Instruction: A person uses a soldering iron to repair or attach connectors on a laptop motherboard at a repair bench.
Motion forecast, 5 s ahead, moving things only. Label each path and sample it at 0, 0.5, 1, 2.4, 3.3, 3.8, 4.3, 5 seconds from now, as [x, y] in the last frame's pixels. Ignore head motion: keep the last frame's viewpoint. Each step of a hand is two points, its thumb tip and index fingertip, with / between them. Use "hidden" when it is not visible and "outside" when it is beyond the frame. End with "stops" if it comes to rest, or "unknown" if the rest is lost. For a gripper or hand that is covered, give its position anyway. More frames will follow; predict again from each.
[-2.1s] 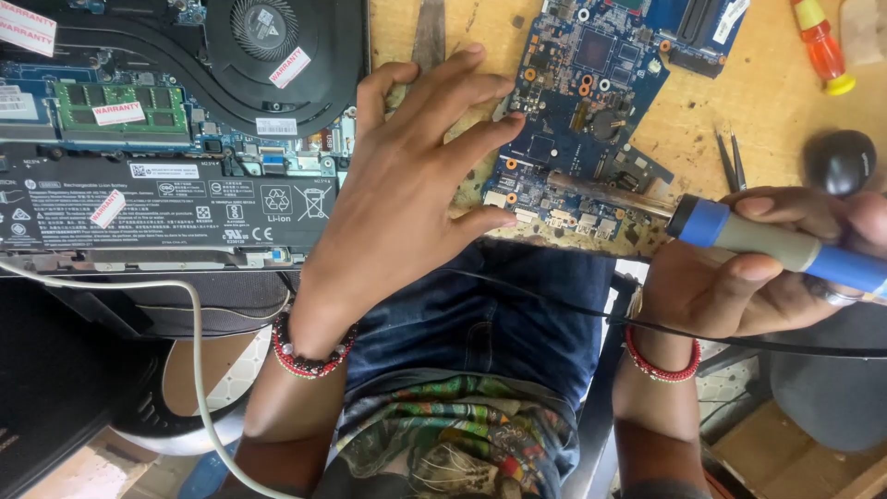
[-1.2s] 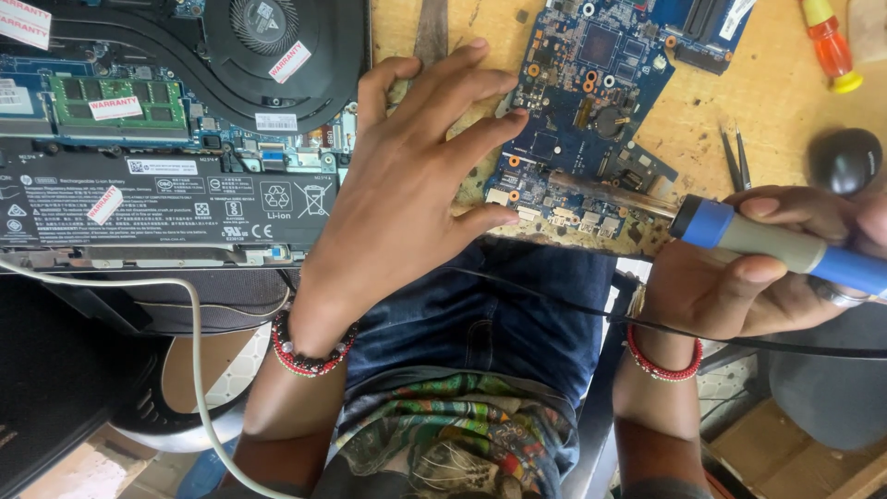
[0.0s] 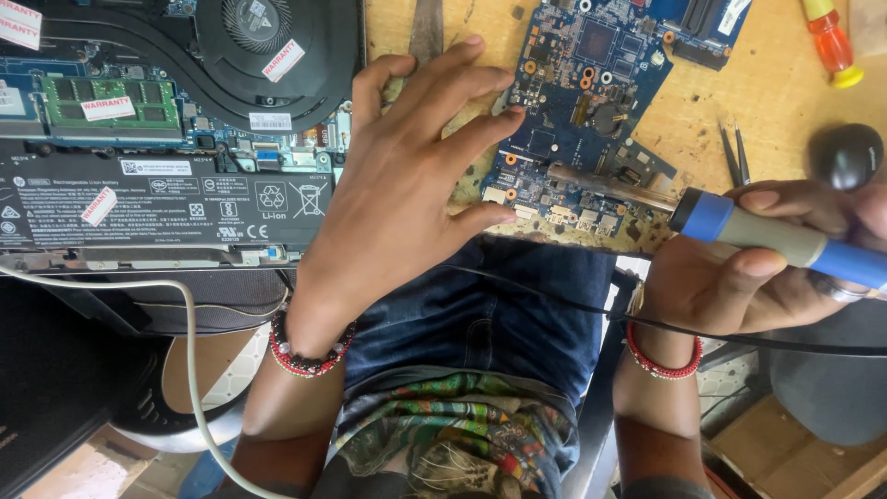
blue and grey soldering iron: [725, 223] [725, 223] [725, 222] [733, 224] [727, 222] [737, 222] [777, 214] [777, 215]
short piece of solder wire: hidden hidden hidden hidden hidden hidden [408, 100] [472, 132]
left hand: [517, 225]/[517, 126] [517, 225]/[517, 126] [519, 226]/[518, 125] [517, 225]/[518, 126] [517, 225]/[519, 126] [519, 231]/[523, 116] [434, 120]/[402, 80] [435, 85]/[432, 103]
right hand: [773, 260]/[877, 212] [775, 262]/[872, 220] [776, 261]/[876, 216] [783, 265]/[883, 232] [768, 265]/[869, 227] [786, 263]/outside [810, 259]/outside [800, 251]/[873, 237]

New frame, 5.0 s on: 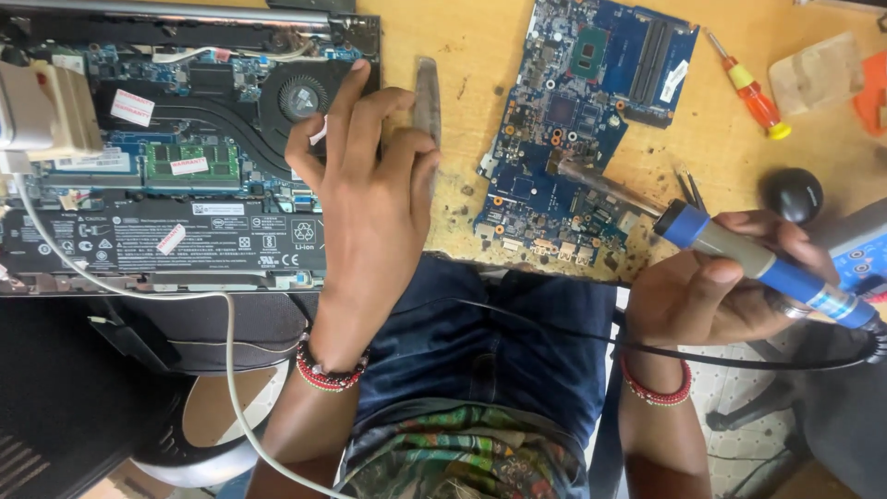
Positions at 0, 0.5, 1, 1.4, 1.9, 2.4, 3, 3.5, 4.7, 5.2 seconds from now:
blue and grey soldering iron: [708, 237] [707, 233] [691, 239] [680, 236] [676, 237] [675, 239] [673, 238] [673, 240] [670, 243] [669, 251]
short piece of solder wire: [460, 178] [499, 196] [510, 193] stops
left hand: [432, 145]/[429, 157] [470, 190]/[477, 208] [463, 195]/[484, 208] [460, 197]/[483, 208] [463, 195]/[482, 208] [464, 193]/[484, 206] [466, 192]/[482, 205] [459, 196]/[480, 208] [461, 194]/[481, 208] [488, 193]/[489, 205]
right hand: [729, 265]/[784, 251] [731, 263]/[784, 244] [721, 265]/[771, 237] [718, 263]/[766, 233] [715, 264]/[762, 236] [717, 268]/[762, 242] [710, 264]/[753, 240] [712, 267]/[752, 242] [707, 270]/[747, 248] [709, 282]/[747, 263]

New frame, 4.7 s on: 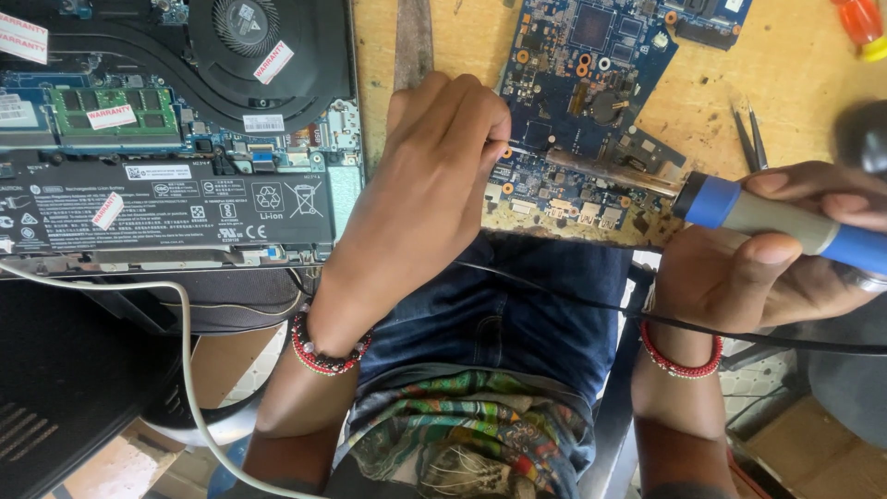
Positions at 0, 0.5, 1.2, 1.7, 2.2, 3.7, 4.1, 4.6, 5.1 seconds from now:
blue and grey soldering iron: [732, 207] [726, 217] [730, 215] [723, 222] [732, 223] [850, 151] [842, 158] [835, 145] [856, 204]
flat metal file: [413, 55] [413, 55] [413, 55] [413, 55] [413, 55] [413, 55] [399, 100] [461, 128] [464, 131]
short piece of solder wire: [520, 147] [524, 148] [523, 149] [524, 151] [507, 106] [456, 60] [456, 60] hidden hidden
left hand: [462, 145]/[487, 164] [496, 143]/[497, 159] [485, 144]/[493, 164] [489, 143]/[491, 163] [479, 123]/[497, 113] [434, 231]/[399, 143] [418, 216]/[404, 158] [408, 200]/[406, 92] [417, 225]/[433, 220]
right hand: [782, 245]/[841, 215] [779, 258]/[836, 235] [780, 254]/[842, 230] [761, 268]/[854, 260] [776, 268]/[834, 240] outside [869, 196]/outside outside/[883, 164] outside

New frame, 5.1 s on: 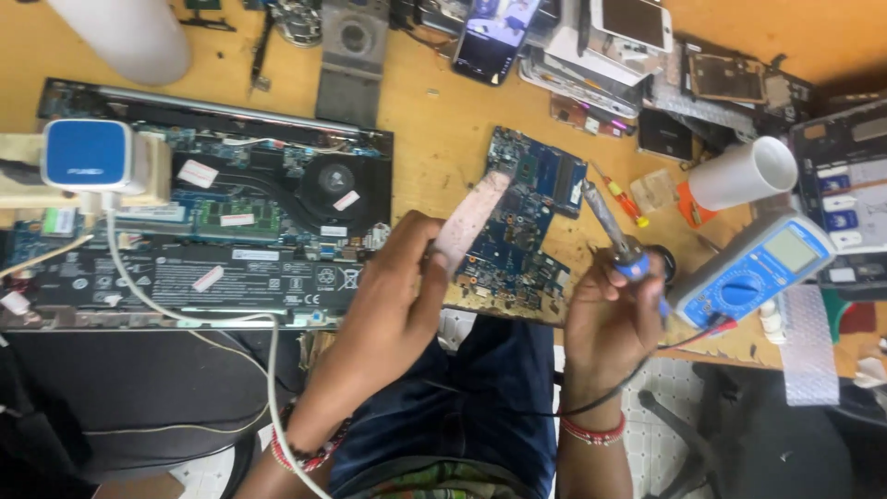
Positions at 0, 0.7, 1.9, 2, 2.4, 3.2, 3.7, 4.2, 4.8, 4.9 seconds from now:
blue and grey soldering iron: [629, 261] [624, 315] [583, 295] [582, 303] [601, 292] [559, 315] [550, 319] [553, 319] [607, 289] [587, 300]
flat metal file: [467, 222] [475, 208] [490, 210] [492, 209] [491, 205] [485, 206] [477, 207] [482, 209] [498, 209] [495, 209]
left hand: [448, 260]/[456, 256] [454, 242]/[465, 200] [453, 244]/[462, 209] [452, 244]/[459, 207] [453, 242]/[459, 205] [451, 248]/[450, 204] [441, 247]/[443, 203] [448, 247]/[448, 206] [460, 248]/[464, 205] [458, 246]/[459, 206]
right hand: [650, 282]/[651, 266] [628, 336]/[650, 338] [579, 303]/[595, 308] [577, 310]/[596, 315] [601, 306]/[622, 308] [554, 324]/[577, 329] [541, 333]/[565, 334] [545, 337]/[570, 334] [616, 302]/[635, 303] [592, 314]/[609, 312]

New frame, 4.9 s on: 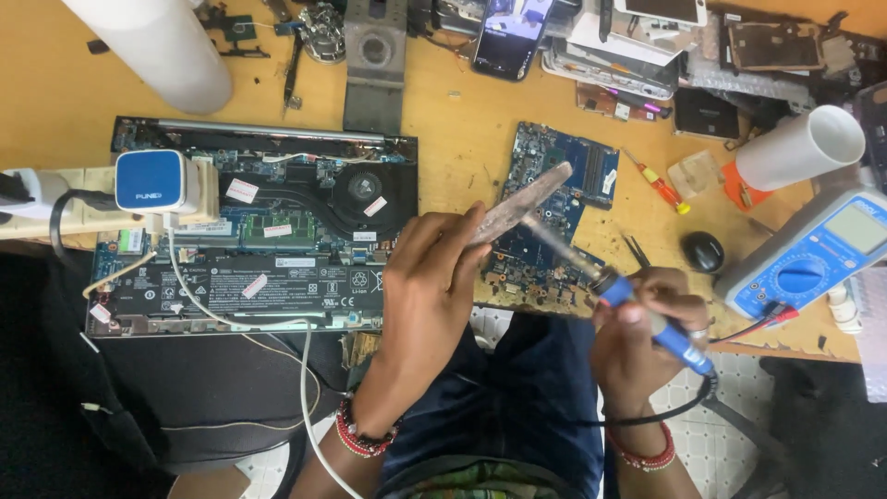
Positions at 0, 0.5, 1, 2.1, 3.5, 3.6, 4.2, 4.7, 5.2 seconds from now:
blue and grey soldering iron: [619, 294] [628, 284] [652, 282] [602, 300] [644, 290] [612, 308] [660, 284] [658, 284] [612, 309]
right hand: [626, 308]/[645, 306] [653, 293]/[663, 294] [671, 286]/[683, 297] [584, 316]/[609, 325] [662, 308]/[675, 308] [626, 323]/[640, 323] [703, 277]/[673, 288] [696, 285]/[675, 281] [609, 325]/[647, 330]

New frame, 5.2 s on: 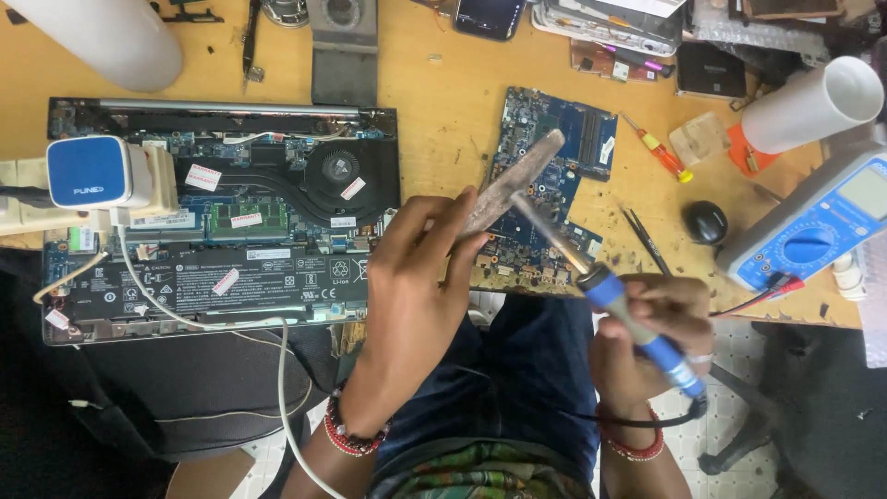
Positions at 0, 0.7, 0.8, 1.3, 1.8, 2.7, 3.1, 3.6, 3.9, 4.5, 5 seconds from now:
blue and grey soldering iron: [607, 294] [601, 295] [616, 281] [612, 280] [605, 290] [600, 287] [611, 287] [689, 258] [666, 250] [668, 235] [646, 248]
flat metal file: [509, 187] [512, 183] [515, 181] [509, 183] [509, 191] [513, 192] [517, 192] [486, 183] [465, 194] [456, 191] [460, 174]
left hand: [481, 235]/[474, 192] [480, 230]/[475, 190] [486, 232]/[477, 192] [485, 233]/[453, 172] [489, 236]/[454, 175] [489, 239]/[456, 174] [493, 241]/[461, 174] [470, 228]/[451, 177] [459, 227]/[448, 198] [468, 223]/[442, 194] [517, 282]/[492, 235]
right hand: [604, 311]/[645, 316] [601, 320]/[634, 321] [614, 301]/[651, 303] [615, 308]/[644, 303] [602, 311]/[639, 312] [588, 307]/[626, 309] [603, 304]/[644, 309] [721, 275]/[716, 278] [699, 251]/[673, 238] [674, 258]/[698, 242] [666, 262]/[693, 246]

